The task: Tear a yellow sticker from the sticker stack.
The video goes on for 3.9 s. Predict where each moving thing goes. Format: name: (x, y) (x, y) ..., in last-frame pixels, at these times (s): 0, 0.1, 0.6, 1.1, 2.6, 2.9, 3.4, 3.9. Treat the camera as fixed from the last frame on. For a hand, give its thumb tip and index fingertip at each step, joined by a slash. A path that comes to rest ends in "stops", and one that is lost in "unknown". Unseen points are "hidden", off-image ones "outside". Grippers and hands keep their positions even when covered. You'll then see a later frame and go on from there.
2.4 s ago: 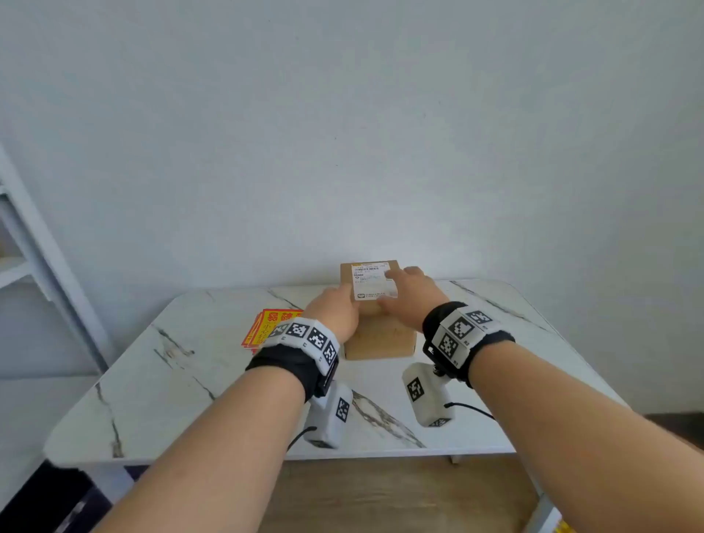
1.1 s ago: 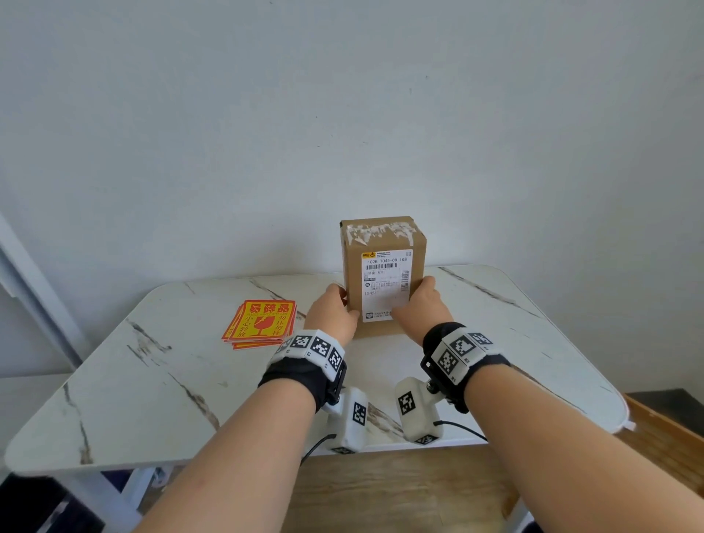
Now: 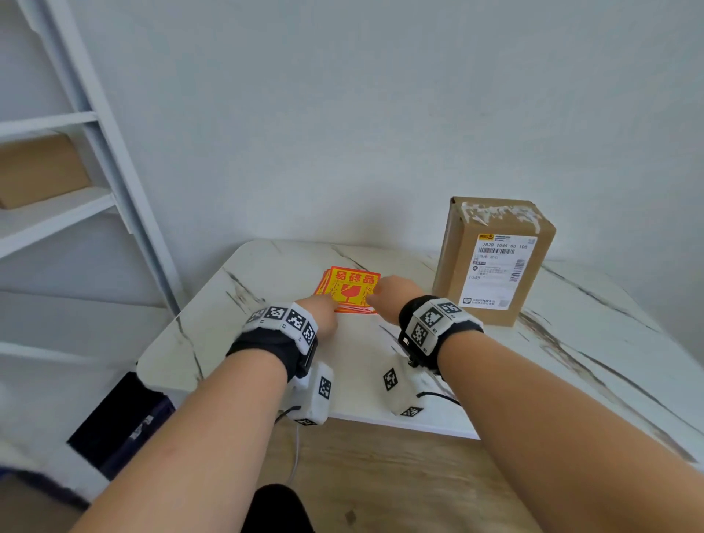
yellow and red fragile sticker: (351, 288) (351, 288) (349, 295) (345, 310) (390, 299) (402, 316) (403, 333) (409, 330)
left hand: (325, 316)/(330, 305) (325, 319)/(333, 305) (334, 313)/(337, 314) (314, 296)/(319, 289) (367, 308)/(365, 309) (385, 325)/(384, 322) (388, 348)/(385, 333) (390, 352)/(386, 343)
right hand: (374, 296)/(379, 301) (371, 294)/(381, 306) (370, 305)/(371, 304) (370, 307)/(365, 309) (413, 294)/(401, 277) (417, 324)/(403, 313) (409, 345)/(403, 345) (397, 359)/(394, 357)

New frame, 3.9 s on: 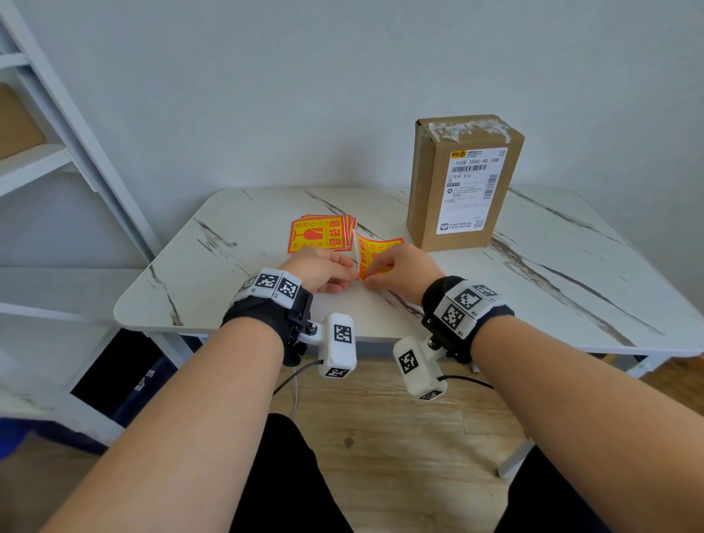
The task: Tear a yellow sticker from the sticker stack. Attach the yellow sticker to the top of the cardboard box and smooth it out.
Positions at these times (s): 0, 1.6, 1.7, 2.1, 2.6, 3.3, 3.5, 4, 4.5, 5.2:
yellow and red fragile sticker: (377, 254) (404, 233) (399, 234) (384, 225) (374, 184) (463, 91) (465, 94) (463, 97) (467, 90) (459, 113)
right hand: (366, 282)/(364, 281) (415, 212)/(409, 219) (409, 212)/(402, 222) (386, 204)/(381, 211) (394, 179)/(391, 177) (508, 92)/(497, 99) (512, 100)/(499, 118) (499, 114)/(501, 124) (503, 107)/(512, 98) (501, 122)/(509, 106)

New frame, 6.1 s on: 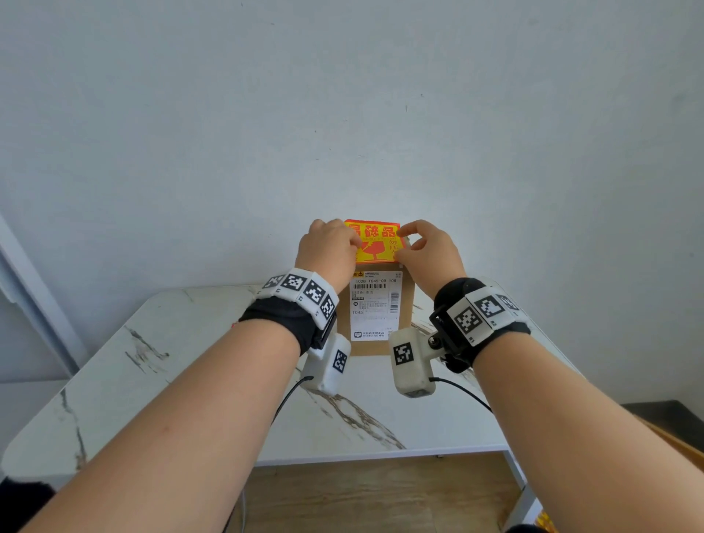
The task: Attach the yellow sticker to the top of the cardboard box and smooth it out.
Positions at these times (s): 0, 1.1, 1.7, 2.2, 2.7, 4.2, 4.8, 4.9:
yellow and red fragile sticker: (374, 242) (369, 249) (376, 236) (378, 227) (386, 215) (374, 240) (374, 246) (373, 247)
left hand: (351, 238)/(361, 241) (344, 235)/(345, 235) (346, 208)/(340, 210) (349, 199)/(346, 201) (351, 217)/(342, 195) (345, 254)/(327, 236) (363, 256)/(367, 258) (361, 258)/(366, 257)
right hand: (401, 251)/(394, 237) (394, 242)/(389, 237) (401, 249)/(396, 252) (408, 231)/(407, 233) (405, 220)/(408, 210) (406, 250)/(402, 246) stops

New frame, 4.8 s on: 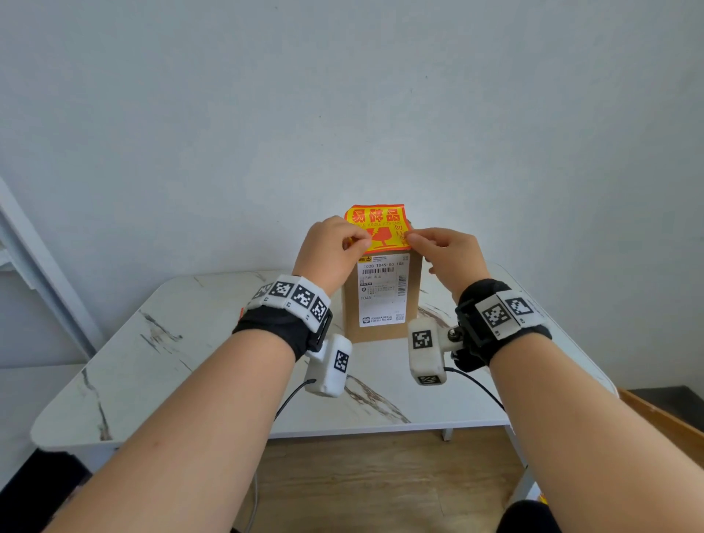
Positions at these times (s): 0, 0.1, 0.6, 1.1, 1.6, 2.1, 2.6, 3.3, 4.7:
left hand: (368, 238)/(372, 240) (366, 240)/(372, 240) (363, 245)/(369, 238) (359, 249)/(369, 239) (373, 238)/(379, 232) (375, 228)/(364, 230) (371, 221)/(373, 227) (368, 224)/(364, 213) (375, 236)/(362, 219)
right hand: (411, 234)/(407, 234) (411, 233)/(408, 233) (390, 246)/(404, 238) (419, 252)/(405, 237) (394, 227)/(382, 229) (402, 221)/(383, 218) (405, 225)/(393, 225) (400, 222)/(380, 223) (412, 226)/(402, 216)

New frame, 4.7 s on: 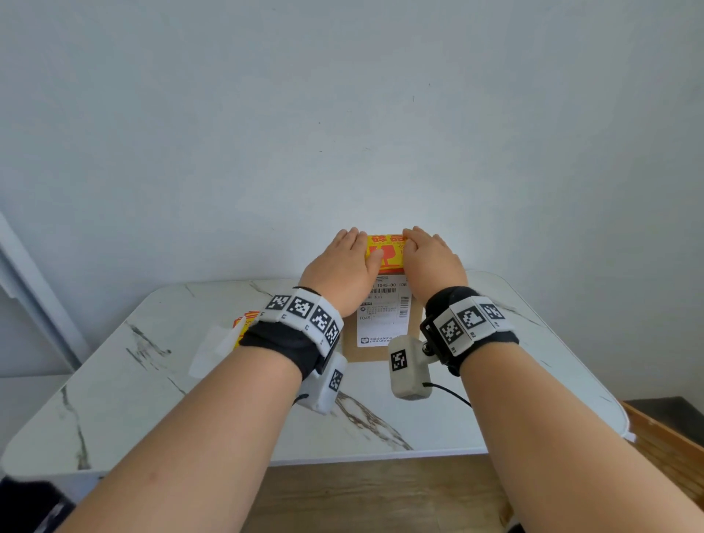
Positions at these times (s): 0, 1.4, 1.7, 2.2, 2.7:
brown cardboard box with shipping label: (383, 299) (381, 272) (381, 278) (378, 276) (370, 272)
yellow and red fragile sticker: (386, 253) (383, 261) (381, 276) (380, 252) (369, 230)
left hand: (377, 250)/(362, 231) (353, 284)/(344, 252) (363, 311)/(343, 263) (360, 279)/(333, 245) (345, 282)/(343, 267)
right hand: (414, 239)/(404, 227) (403, 289)/(417, 261) (398, 304)/(415, 268) (387, 282)/(416, 245) (396, 294)/(397, 275)

